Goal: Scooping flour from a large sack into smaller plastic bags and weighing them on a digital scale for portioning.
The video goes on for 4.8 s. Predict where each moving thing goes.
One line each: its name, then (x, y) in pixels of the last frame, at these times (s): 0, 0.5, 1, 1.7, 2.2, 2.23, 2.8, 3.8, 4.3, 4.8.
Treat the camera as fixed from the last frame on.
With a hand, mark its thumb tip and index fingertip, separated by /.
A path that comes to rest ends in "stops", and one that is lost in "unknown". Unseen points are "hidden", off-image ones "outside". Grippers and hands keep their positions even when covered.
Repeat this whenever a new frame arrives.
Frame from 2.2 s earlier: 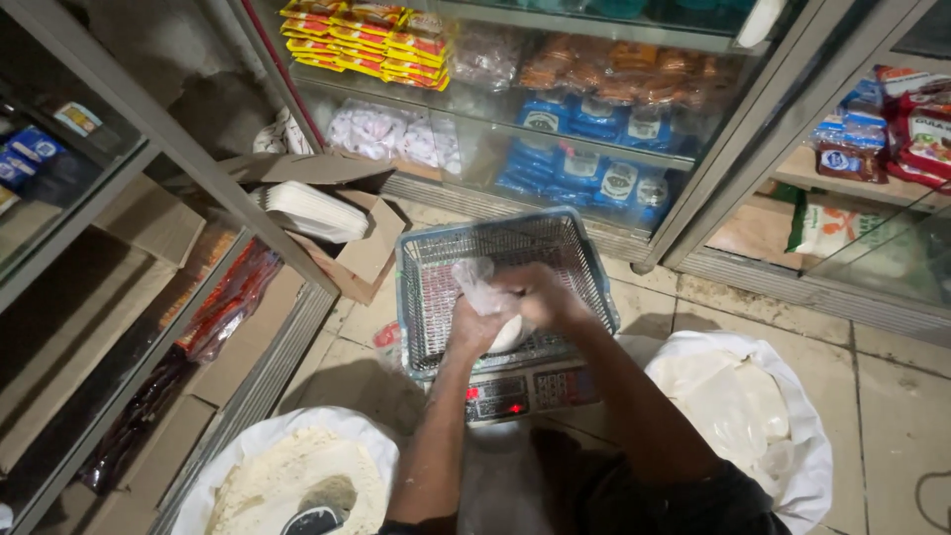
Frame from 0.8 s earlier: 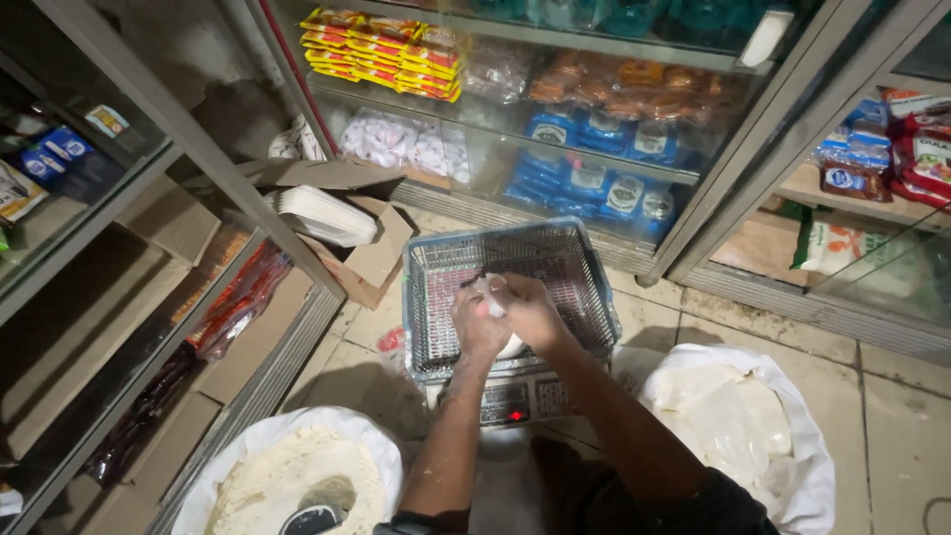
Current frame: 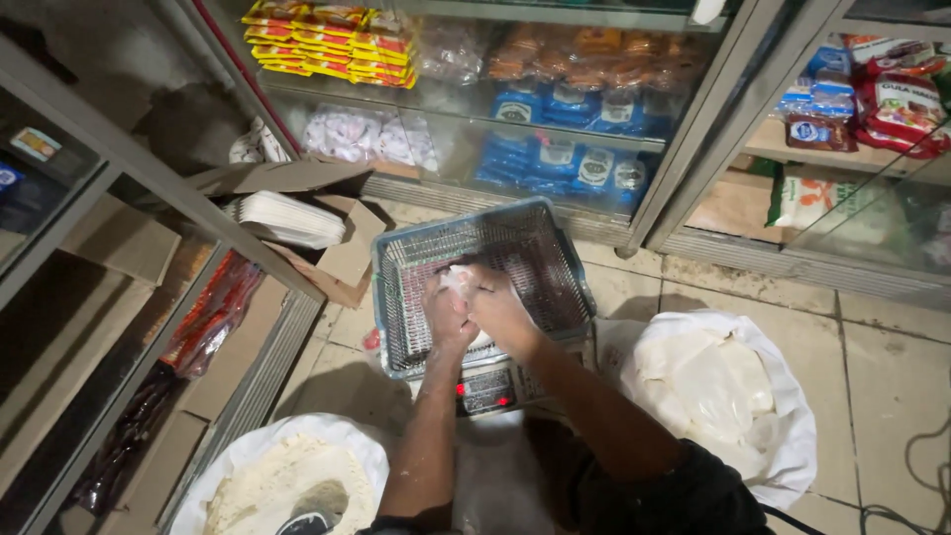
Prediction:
small plastic bag filled with flour: (475, 324) (467, 261) (460, 274) (463, 312) (455, 307) (454, 307) (453, 308) (471, 310) (475, 311) (479, 321)
left hand: (475, 306)/(464, 286) (466, 256)/(456, 270) (452, 263)/(441, 253) (459, 283)/(445, 289) (424, 258)/(421, 264) (422, 258)/(418, 263) (445, 257)/(441, 255) (504, 302)/(477, 276) (485, 296)/(466, 292) (482, 292)/(476, 283)
right hand: (456, 294)/(451, 292) (448, 346)/(439, 335) (433, 292)/(424, 288) (463, 258)/(450, 254) (465, 264)/(459, 264) (463, 264)/(458, 261) (450, 275)/(454, 285) (445, 264)/(443, 212) (468, 255)/(451, 248) (470, 291)/(476, 293)

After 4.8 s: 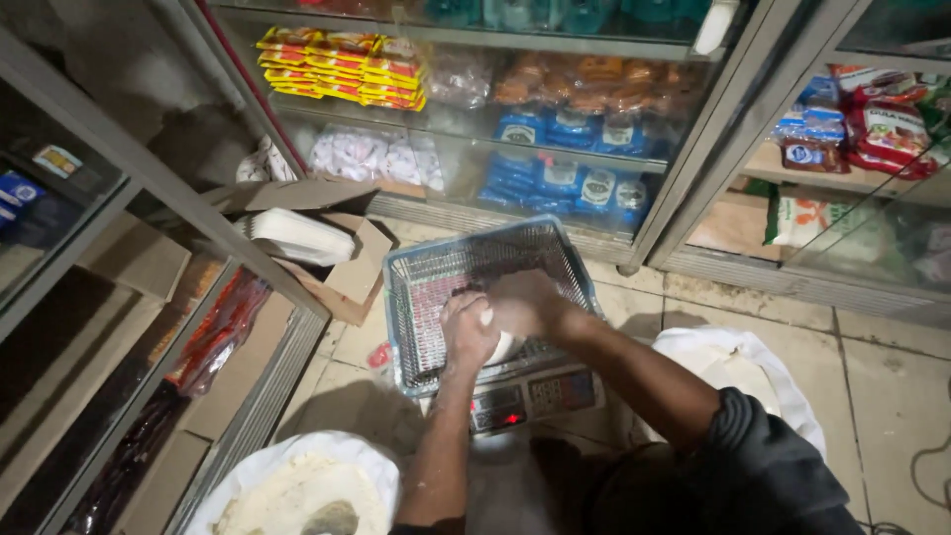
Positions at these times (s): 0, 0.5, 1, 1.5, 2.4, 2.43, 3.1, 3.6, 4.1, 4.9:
small plastic bag filled with flour: (498, 340) (498, 335) (535, 246) (472, 317) (472, 313) (471, 314) (485, 318) (482, 322) (495, 325) (484, 304)
left hand: (500, 311)/(493, 303) (497, 314)/(494, 313) (517, 255)/(529, 245) (449, 236)/(453, 250) (463, 300)/(470, 289) (464, 301)/(470, 289) (482, 298)/(473, 283) (479, 286)/(478, 278) (481, 300)/(488, 288) (474, 287)/(484, 297)
right hand: (491, 311)/(496, 312) (516, 281)/(507, 281) (492, 316)/(501, 297) (483, 246)/(471, 248) (469, 298)/(469, 273) (468, 296)/(467, 280) (487, 295)/(489, 283) (484, 300)/(481, 303) (486, 289)/(486, 299) (475, 309)/(472, 283)

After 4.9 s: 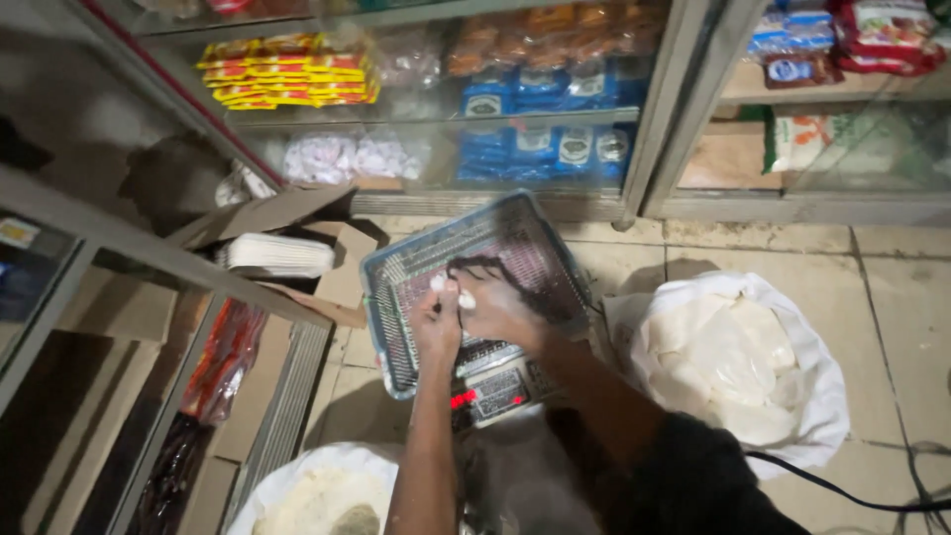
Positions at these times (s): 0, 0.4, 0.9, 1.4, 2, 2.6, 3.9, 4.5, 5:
small plastic bag filled with flour: (462, 302) (477, 306) (465, 285) (721, 311) (770, 375) (784, 376) stops
white sack of packed flour bags: (731, 367) (731, 367) (731, 367) (731, 367) (731, 367) (731, 367) (720, 351) (716, 363) (719, 370)
left hand: (447, 286)/(460, 294) (468, 297)/(473, 301) (429, 290)/(423, 270) (671, 301)/(610, 271) (721, 400)/(689, 354) (746, 426)/(724, 374) (774, 463)/(772, 399) (650, 332)/(623, 323) (649, 341)/(640, 335)
right hand: (454, 308)/(446, 282) (470, 284)/(470, 279) (484, 256)/(473, 245) (678, 317)/(682, 274) (746, 401)/(753, 361) (757, 406)/(752, 369) (782, 368)/(783, 346) (785, 332)/(791, 313) (761, 328)/(766, 313)

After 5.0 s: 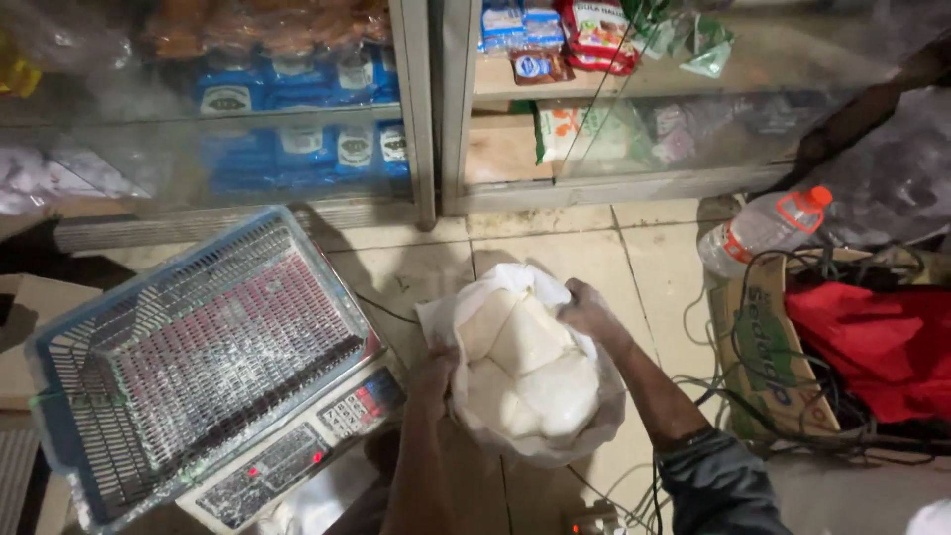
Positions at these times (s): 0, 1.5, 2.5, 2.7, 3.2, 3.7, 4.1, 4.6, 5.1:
white sack of packed flour bags: (528, 364) (543, 357) (540, 338) (538, 331) (543, 325) (538, 335) (539, 340) (517, 345) (517, 345)
left hand: (460, 351)/(455, 345) (476, 346)/(468, 359) (515, 400)/(496, 397) (481, 381)/(463, 381) (467, 261)/(461, 249) (482, 398)/(469, 372) (489, 377)/(472, 348) outside outside
right hand: (556, 314)/(559, 299) (595, 312)/(616, 297) (629, 356)/(636, 369) (620, 356)/(643, 344) (624, 308)/(621, 269) (574, 352)/(568, 336) (541, 354)/(539, 318) (348, 457)/(336, 435) (358, 527)/(364, 491)

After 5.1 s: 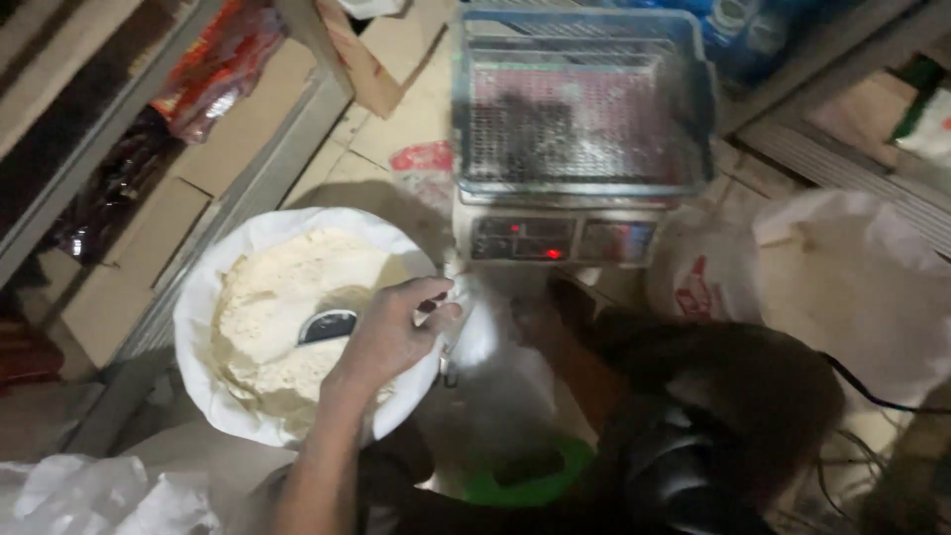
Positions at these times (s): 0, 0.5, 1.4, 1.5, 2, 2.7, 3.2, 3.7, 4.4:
empty clear plastic bag: hidden (510, 311) (414, 316) (353, 268) (318, 210) (296, 188) (296, 186) (236, 246) (228, 251)
left hand: (451, 308)/(455, 286) (431, 286)/(427, 264) (374, 333)/(366, 292) (329, 324)/(314, 262) (254, 344)/(251, 308) (252, 247)/(269, 237) (183, 256)/(215, 275) (213, 238)/(217, 247) (205, 243)/(212, 255)
right hand: (502, 330)/(513, 311) (474, 316)/(473, 296) (373, 252)/(382, 264) (362, 203)/(355, 208) (359, 105)/(362, 107) (236, 118)/(245, 148) (364, 89)/(371, 82) (270, 248)/(272, 235) (269, 254)/(284, 243)

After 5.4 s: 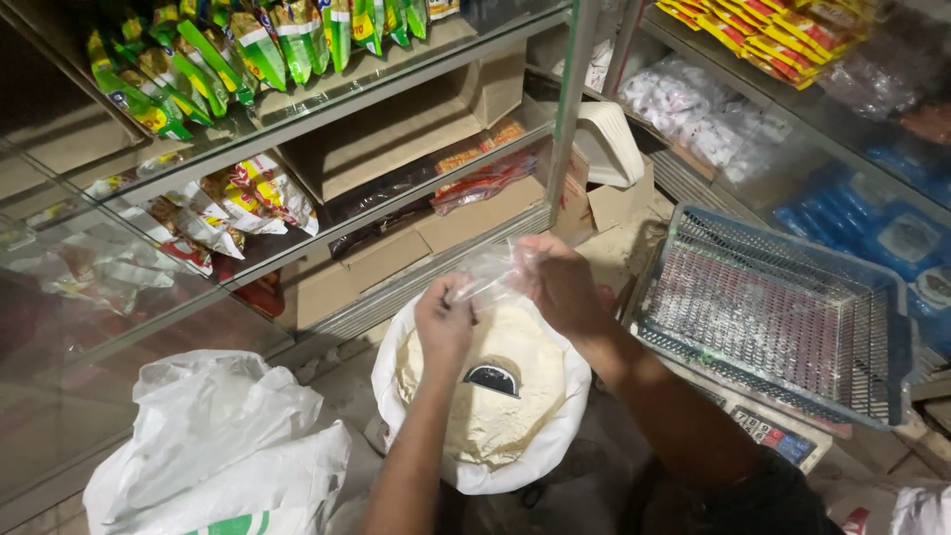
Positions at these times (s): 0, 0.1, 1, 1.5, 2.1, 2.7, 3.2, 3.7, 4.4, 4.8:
empty clear plastic bag: (495, 276) (487, 280) (479, 280) (442, 289) (376, 297) (336, 295) (331, 299) (334, 298) (348, 298) (376, 302)
metal flour scoop: (492, 379) (492, 379) (492, 379) (492, 379) (492, 379) (447, 357) (460, 371) (427, 380) (419, 372) (485, 334)
left hand: (462, 283)/(470, 280) (455, 275)/(459, 274) (483, 291)/(472, 287) (422, 295)/(402, 280) (330, 298)/(338, 272) (297, 295)/(300, 281) (292, 300)/(294, 285) (295, 298)/(301, 284) (311, 295)/(317, 280) (338, 296)/(353, 290)
right hand: (530, 266)/(520, 250) (517, 281)/(507, 267) (509, 272)/(520, 280) (496, 285)/(496, 274) (473, 385)/(455, 342) (464, 347)/(451, 340) (471, 355)/(452, 358) (442, 372)/(420, 374) (433, 367)/(415, 366) (501, 334)/(483, 327)

